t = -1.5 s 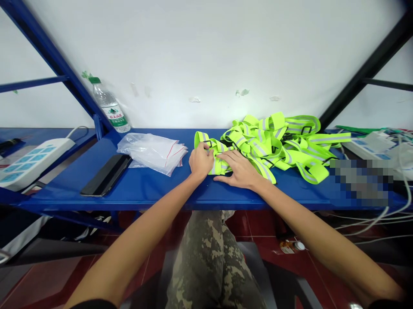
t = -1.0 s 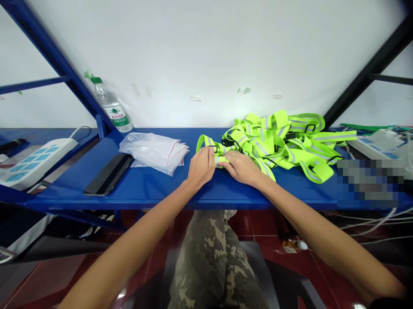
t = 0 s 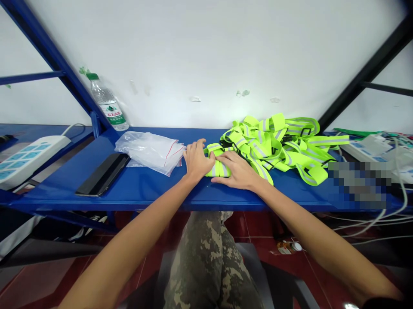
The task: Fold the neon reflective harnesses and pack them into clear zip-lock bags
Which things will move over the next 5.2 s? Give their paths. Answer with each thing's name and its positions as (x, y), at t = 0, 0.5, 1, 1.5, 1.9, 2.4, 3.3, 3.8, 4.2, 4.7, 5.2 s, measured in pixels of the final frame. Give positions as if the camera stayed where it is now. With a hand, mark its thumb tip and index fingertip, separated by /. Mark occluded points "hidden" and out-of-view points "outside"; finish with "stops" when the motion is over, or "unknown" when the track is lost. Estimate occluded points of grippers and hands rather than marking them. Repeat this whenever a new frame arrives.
neon reflective harness: (217, 162) (219, 159) (222, 162) (213, 156) (205, 154) (212, 147) (217, 149) (216, 149) (215, 150) (219, 148) (212, 144)
clear zip-lock bag: hidden hidden hidden hidden (144, 149) (174, 141) (182, 132) (178, 127) (194, 131) (201, 137) (202, 139)
left hand: (210, 152)/(208, 144) (214, 157)/(216, 143) (215, 149)/(215, 145) (202, 139)/(200, 132) (184, 149)/(180, 131) (189, 144)/(189, 133) (207, 147)/(210, 139) (206, 146)/(209, 141) (205, 145)/(206, 137) (216, 155)/(218, 143) (212, 151)/(215, 141)
right hand: (212, 178)/(213, 161) (216, 170)/(215, 160) (214, 175)/(211, 158) (203, 162)/(204, 158) (201, 154)/(207, 154) (209, 148)/(212, 146) (210, 146)/(211, 140) (210, 150)/(210, 141) (210, 149)/(212, 142) (216, 145)/(220, 145) (211, 150)/(222, 144)

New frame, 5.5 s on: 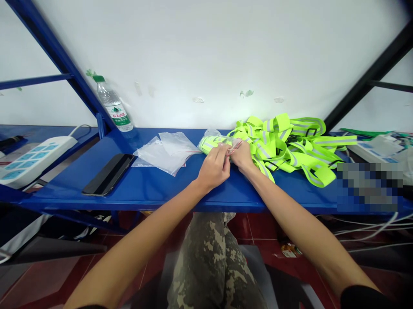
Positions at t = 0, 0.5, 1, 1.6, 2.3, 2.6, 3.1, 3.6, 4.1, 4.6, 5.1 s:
neon reflective harness: (214, 143) (210, 141) (213, 140) (220, 141) (227, 154) (218, 159) stops
clear zip-lock bag: (214, 140) (211, 139) (215, 140) (222, 142) (229, 153) (223, 157) (222, 158) stops
left hand: (227, 159)/(232, 149) (219, 153)/(220, 152) (218, 153)/(221, 151) (228, 151)/(230, 149) (243, 136)/(236, 136) (236, 137)/(233, 142) (232, 138)/(231, 142) (228, 136)/(227, 139) (228, 139)/(229, 141) (229, 143)/(229, 134) (230, 143)/(227, 131)
right hand: (220, 146)/(231, 150) (221, 150)/(227, 149) (223, 145)/(226, 146) (241, 135)/(239, 134) (242, 133)/(244, 130) (234, 141)/(236, 137) (229, 146)/(233, 139) (229, 148)/(232, 140) (230, 149)/(232, 140) (229, 149)/(232, 140) (229, 149)/(232, 144)

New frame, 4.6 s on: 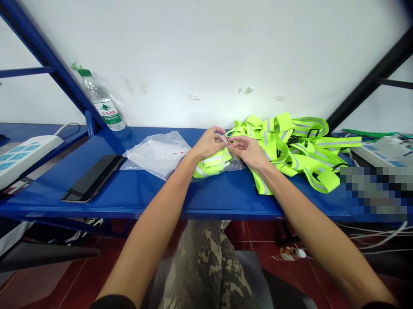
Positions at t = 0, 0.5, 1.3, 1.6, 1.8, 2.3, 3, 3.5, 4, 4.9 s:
neon reflective harness: (212, 162) (212, 161) (212, 162) (212, 160) (211, 159) (213, 160) (214, 160) (216, 160) (212, 154) (224, 150)
clear zip-lock bag: (216, 160) (216, 160) (215, 159) (213, 157) (213, 156) (215, 157) (216, 157) (218, 157) (215, 152) (227, 145)
left hand: (226, 144)/(226, 134) (227, 144)/(224, 131) (224, 145)/(221, 128) (221, 141)/(216, 125) (219, 140)/(214, 124) (222, 141)/(219, 126) (224, 135)/(220, 125) (222, 132)/(222, 124) (211, 125)/(210, 118) (226, 126)/(222, 138)
right hand: (226, 151)/(229, 141) (225, 151)/(229, 144) (225, 150)/(229, 145) (226, 148)/(232, 144) (227, 144)/(234, 145) (227, 144)/(232, 149) (227, 142)/(233, 147) (227, 140)/(239, 150) (232, 139)/(243, 152) (220, 146)/(220, 142)

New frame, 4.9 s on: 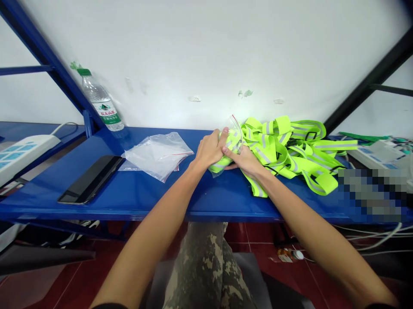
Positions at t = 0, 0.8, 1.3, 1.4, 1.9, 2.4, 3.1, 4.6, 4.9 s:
neon reflective harness: (225, 152) (223, 155) (221, 119) (222, 120) (216, 130) (213, 130) (213, 130) hidden hidden
clear zip-lock bag: (228, 147) (227, 149) (225, 118) (224, 117) (218, 128) (214, 129) (214, 129) hidden hidden
neon reflective harness: hidden hidden (243, 160) (243, 160) (237, 154) (237, 151) (239, 144) (234, 140) (226, 142)
left hand: (227, 129)/(223, 140) (226, 128)/(225, 143) (208, 128)/(208, 120) (213, 136)/(210, 123) (232, 158)/(224, 140) (227, 152)/(223, 140) (215, 136)/(205, 124) (235, 139)/(228, 125) (210, 128)/(203, 115)
right hand: (222, 148)/(221, 144) (220, 151)/(220, 147) (220, 120)/(223, 121) (218, 120)/(220, 119) (225, 124)/(228, 118) (227, 122)/(227, 116) (239, 137)/(238, 134) (222, 107)/(223, 94) (226, 153)/(226, 123)

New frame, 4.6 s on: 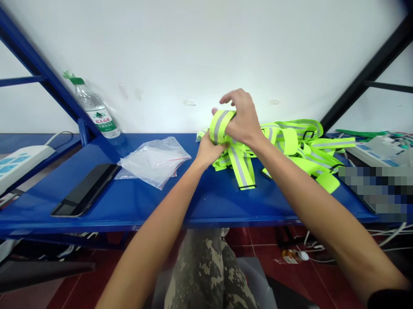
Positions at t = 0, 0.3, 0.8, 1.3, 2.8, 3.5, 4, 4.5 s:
neon reflective harness: (230, 144) (222, 147) (240, 129) (231, 139) (228, 144) (230, 143) (239, 129) (226, 148)
left hand: (231, 143)/(224, 129) (206, 132)/(199, 119) (209, 136)/(201, 120) (221, 139)/(212, 123) (201, 81)/(204, 97) (212, 114)/(197, 111) (219, 101)/(214, 96) (201, 106)/(201, 106)
right hand: (216, 111)/(217, 99) (223, 157)/(222, 126) (260, 102)/(259, 94) (238, 122)/(237, 106) unknown

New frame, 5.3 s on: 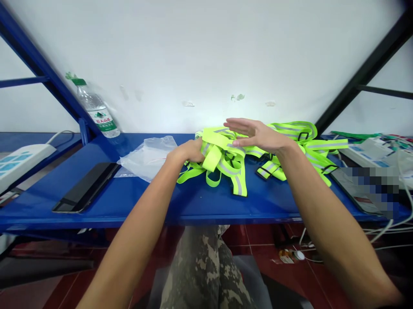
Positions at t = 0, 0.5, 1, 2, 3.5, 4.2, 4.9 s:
neon reflective harness: (217, 154) (216, 143) (217, 138) (203, 145) (220, 151) (222, 153) (224, 153)
left hand: (206, 164)/(208, 145) (208, 136)/(202, 129) (209, 139)/(188, 116) (179, 123)/(167, 110) (214, 146)/(213, 145) (211, 147)/(216, 133) (211, 142)/(213, 133)
right hand: (231, 143)/(227, 126) (236, 136)/(239, 136) (228, 109)/(237, 110) (217, 159)/(219, 157) (238, 149)/(230, 140) (226, 135)/(226, 136) (234, 132)/(231, 131)

